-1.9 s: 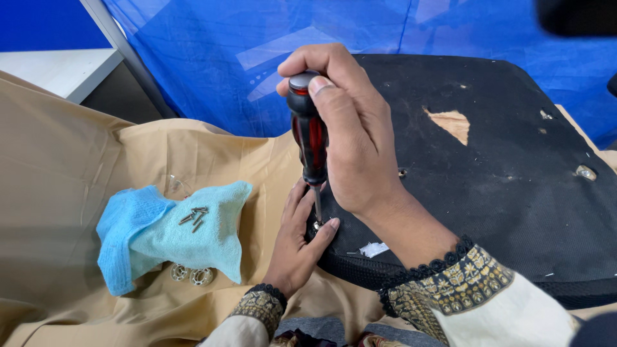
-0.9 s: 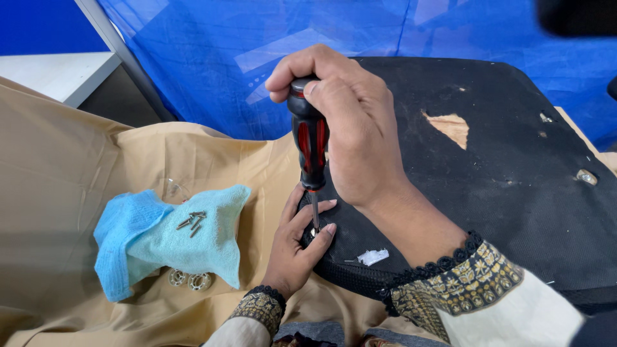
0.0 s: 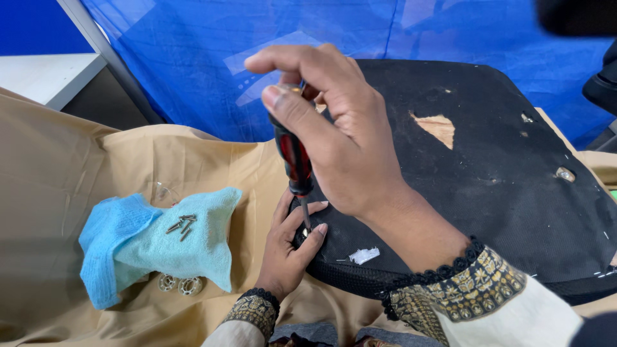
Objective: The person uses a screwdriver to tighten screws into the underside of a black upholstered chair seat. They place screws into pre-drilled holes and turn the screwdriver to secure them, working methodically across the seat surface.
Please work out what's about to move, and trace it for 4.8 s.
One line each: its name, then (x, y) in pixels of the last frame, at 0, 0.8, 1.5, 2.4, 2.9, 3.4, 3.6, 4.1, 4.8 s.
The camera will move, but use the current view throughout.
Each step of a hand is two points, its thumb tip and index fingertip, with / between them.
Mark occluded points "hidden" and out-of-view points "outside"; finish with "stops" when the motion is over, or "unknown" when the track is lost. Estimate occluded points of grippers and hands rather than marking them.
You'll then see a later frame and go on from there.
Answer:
right hand: (274, 96)/(259, 80) (263, 107)/(256, 97) (269, 104)/(259, 82) (242, 120)/(241, 103) (262, 111)/(254, 94) (275, 102)/(261, 93) (249, 123)/(254, 98) (255, 109)/(253, 87) (267, 96)/(260, 66)

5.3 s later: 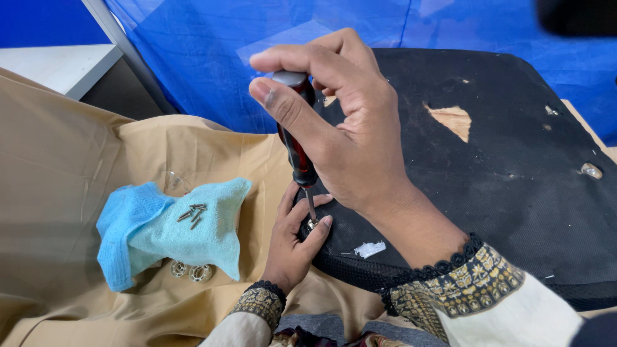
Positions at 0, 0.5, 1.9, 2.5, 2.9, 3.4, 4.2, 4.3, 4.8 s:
red and black screwdriver: (300, 154) (306, 154) (320, 154) (319, 166) (320, 163) (320, 166) (313, 161) (310, 160) (303, 154)
small silver screw: (313, 224) (317, 224) (316, 231) (312, 244) (310, 245) (308, 247) (309, 239) (306, 239) (303, 231)
left hand: (327, 222)/(326, 199) (329, 221)/(328, 199) (330, 227)/(318, 225) stops
right hand: (266, 97)/(264, 74) (276, 91)/(270, 80) (313, 84)/(310, 71) (322, 88)/(304, 73) (326, 92)/(307, 71) (337, 94)/(307, 78) (303, 90)/(291, 80) (310, 86)/(289, 80) (293, 76)/(272, 63)

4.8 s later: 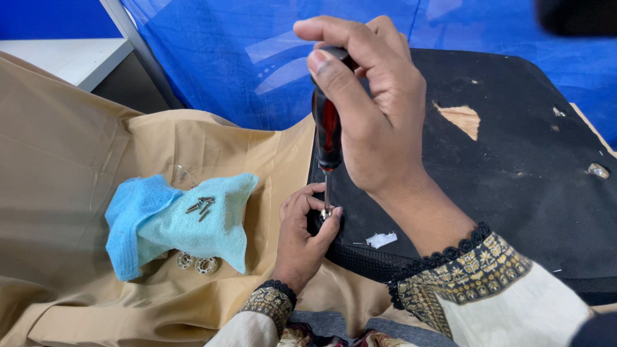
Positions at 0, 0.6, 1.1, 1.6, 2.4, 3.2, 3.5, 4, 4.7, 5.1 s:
red and black screwdriver: (329, 137) (330, 135) (378, 124) (381, 152) (362, 163) (369, 162) (368, 161) (362, 162) (281, 174) (288, 193)
left hand: (339, 215)/(328, 213) (338, 215)/(328, 212) (340, 215)/(329, 210) (345, 189)/(318, 172) (319, 171)/(321, 167) (312, 173)/(321, 167) (311, 175)/(321, 168) (306, 177)/(309, 172) (218, 189)/(235, 181) (258, 183)/(269, 180)
right hand: (325, 60)/(303, 47) (335, 55)/(318, 48) (377, 68)/(406, 38) (408, 115)/(436, 127) (342, 179)/(358, 172) (318, 229)/(317, 218) (324, 231)/(314, 216) (321, 229)/(318, 213) stops

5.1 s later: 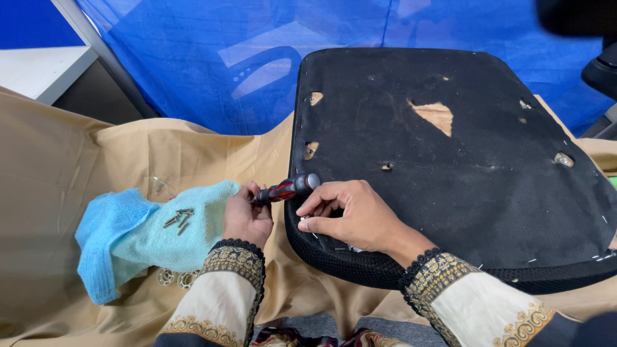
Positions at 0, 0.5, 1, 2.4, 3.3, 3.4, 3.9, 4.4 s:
red and black screwdriver: (272, 195) (258, 178) (287, 175) stops
left hand: (241, 187)/(252, 183) (264, 160)/(242, 170) (301, 173)/(279, 165) stops

